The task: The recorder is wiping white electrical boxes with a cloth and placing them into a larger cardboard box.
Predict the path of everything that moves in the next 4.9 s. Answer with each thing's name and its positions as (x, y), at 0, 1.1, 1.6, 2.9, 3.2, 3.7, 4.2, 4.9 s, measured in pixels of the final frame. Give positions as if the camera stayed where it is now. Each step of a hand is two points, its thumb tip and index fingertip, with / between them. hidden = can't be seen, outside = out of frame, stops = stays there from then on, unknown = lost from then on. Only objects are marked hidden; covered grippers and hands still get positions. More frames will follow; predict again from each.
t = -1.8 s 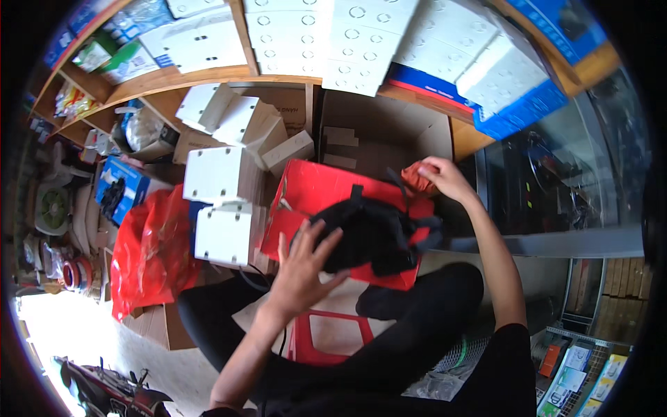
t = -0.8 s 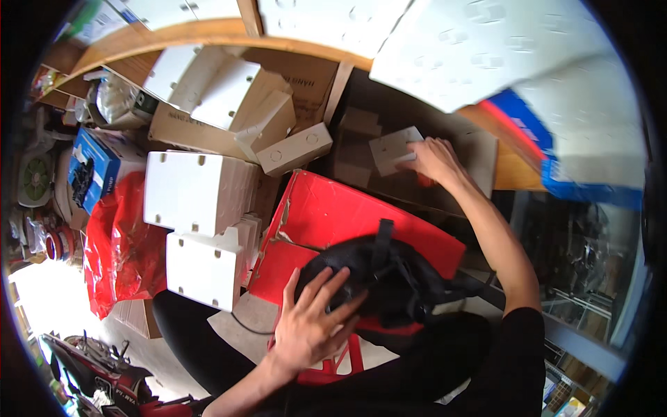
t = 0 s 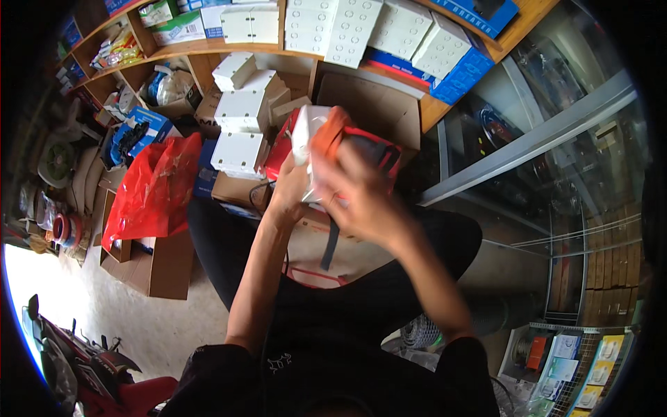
orange cloth: (329, 136) (289, 178) (340, 149) (312, 176) (307, 171) (289, 189) (296, 170) (341, 175)
white electrical box: (308, 141) (272, 170) (304, 141) (293, 174) (291, 176) (323, 163) (293, 196) (307, 183)
left hand: (317, 154)/(325, 144) (297, 195)/(294, 178) (307, 145)/(308, 134) (290, 169)/(314, 158) (297, 162)/(324, 150) (314, 166)/(332, 147) (320, 168)/(332, 145) (316, 175)/(320, 140)
right hand: (315, 189)/(312, 148) (300, 201)/(305, 191) (337, 191)/(327, 161) (315, 156)/(312, 140) (310, 193)/(307, 142) (296, 190)/(290, 154) (292, 176)/(293, 142) (348, 149)/(334, 140)

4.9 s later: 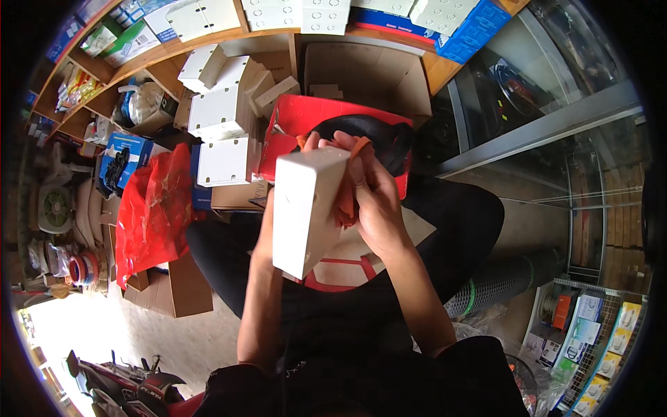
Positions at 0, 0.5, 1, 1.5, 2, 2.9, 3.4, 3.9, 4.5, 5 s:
orange cloth: (349, 188) (357, 167) (333, 193) (294, 172) (268, 189) (299, 190) (383, 128) (402, 125) (366, 131) (353, 146)
white electrical box: (307, 206) (305, 199) (316, 201) (318, 169) (304, 153) (341, 160) (350, 167) (360, 138) (339, 154) (327, 158)
left hand: (317, 195)/(313, 144) (303, 218)/(303, 192) (338, 218)/(328, 184) (338, 211)/(322, 181) (317, 203)/(306, 186) (321, 200)/(315, 167) (355, 199)/(355, 168) (365, 166)/(350, 128) (304, 116)/(319, 118) (277, 123)/(294, 116)
right hand: (352, 156)/(333, 139) (352, 174)/(365, 174) (354, 152)/(364, 142) (316, 182)/(299, 151) (297, 190)/(279, 169) (324, 198)/(308, 173) (388, 134)/(369, 123) (401, 127)/(389, 101) (380, 131)/(370, 102) (370, 147)/(359, 102)

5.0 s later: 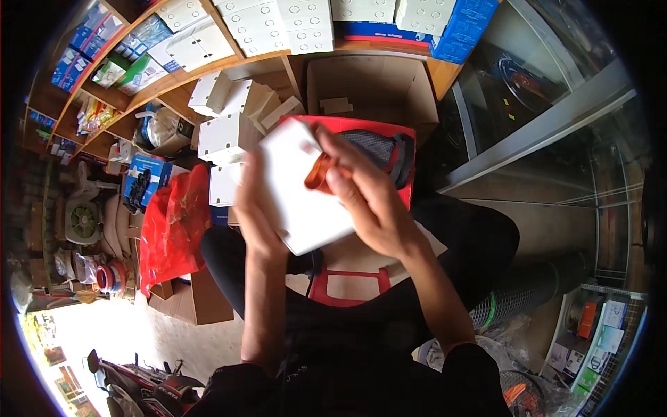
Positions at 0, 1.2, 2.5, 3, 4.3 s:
orange cloth: (322, 173) (394, 145) (333, 169) (296, 172) (314, 177)
white electrical box: (302, 186) (329, 182) (330, 166) (327, 141) (332, 184)
left hand: (255, 158)/(277, 146) (303, 140)/(301, 143) (306, 182)/(328, 165) (295, 176)/(319, 157) (297, 194)/(319, 177)
right hand: (338, 173)/(326, 130) (363, 148)/(357, 125) (321, 154)/(327, 116) (320, 186)/(289, 165) (328, 215)/(323, 175)

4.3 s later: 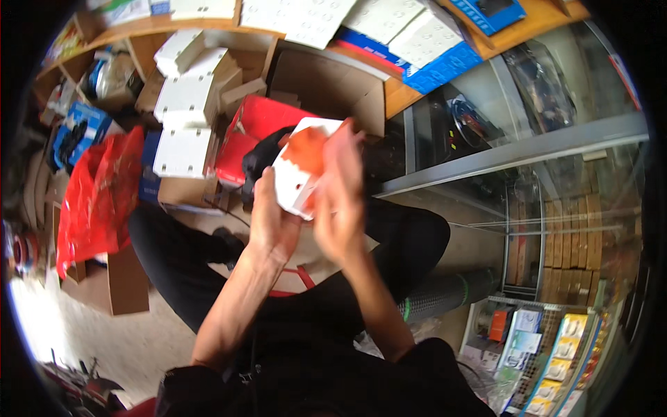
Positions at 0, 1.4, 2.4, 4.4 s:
orange cloth: (312, 154) (349, 157) (263, 204) (295, 225)
white electrical box: (307, 167) (283, 162) (286, 195) (283, 223)
left hand: (270, 169)/(294, 158) (244, 143)/(271, 134) (240, 160)/(266, 162) (258, 198)/(292, 185)
right hand: (316, 194)/(323, 155) (319, 208)/(333, 184) (256, 200)/(256, 168) (303, 243)/(299, 219)

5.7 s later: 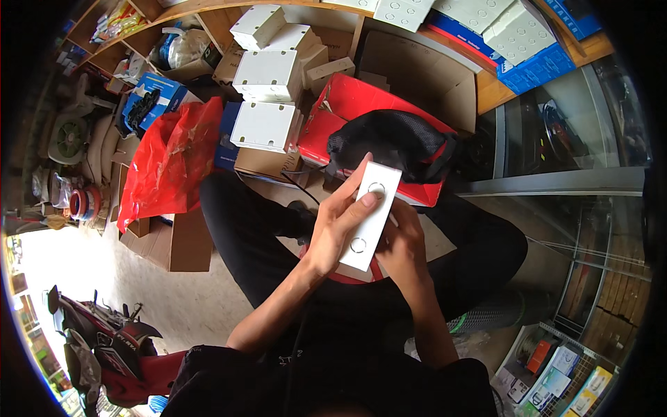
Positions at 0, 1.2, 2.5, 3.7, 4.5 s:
orange cloth: hidden (471, 149) (397, 119) (482, 103) (373, 116)
white electrical box: (367, 217) (266, 120) stops
white electrical box: hidden hidden hidden (445, 87) (430, 122)
left hand: (368, 189)/(366, 160) (260, 146)/(289, 119) (238, 179)/(233, 176) (258, 212)/(267, 208) (361, 112)/(373, 93)
right hand: (372, 229)/(369, 206) (477, 108)/(471, 127) (388, 112)/(393, 96) (461, 89)/(472, 88) (398, 126)/(395, 92)

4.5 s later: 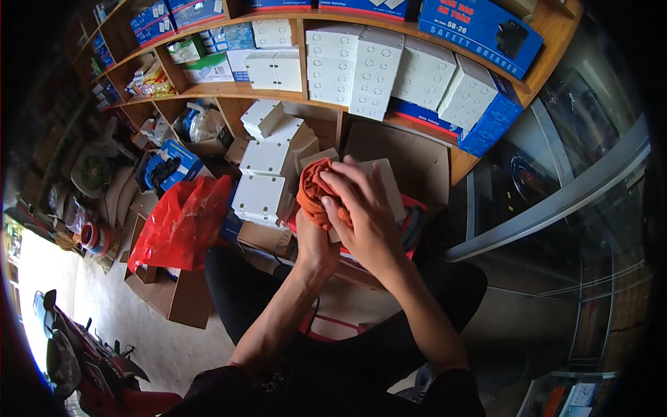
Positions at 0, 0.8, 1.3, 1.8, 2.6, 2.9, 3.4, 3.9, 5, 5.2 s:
orange cloth: (317, 192) (341, 177) (374, 174) (377, 208) (399, 196) (382, 190) (362, 176) (364, 183) (333, 213) (327, 276)
white electrical box: (370, 193) (356, 196) (343, 202) (352, 225) (353, 211) (345, 201) (336, 187) (339, 198) (340, 210) (337, 220)
left hand: (315, 191)/(328, 176) (327, 185)/(335, 175) (334, 196)/(325, 171) (340, 204)/(341, 227) (304, 182)/(334, 199) (295, 186)/(324, 183) (322, 164)/(338, 161) (311, 176)/(341, 169) (323, 200)/(348, 197) (312, 188)/(350, 197)
right hand: (336, 197)/(331, 173) (340, 214)/(342, 175) (354, 206)/(356, 176) (379, 196)/(376, 182) (406, 177)/(377, 168) (386, 183)/(367, 185) (362, 200)/(368, 169) (367, 200)/(364, 170) (347, 232)/(336, 211) (346, 278)/(326, 277)

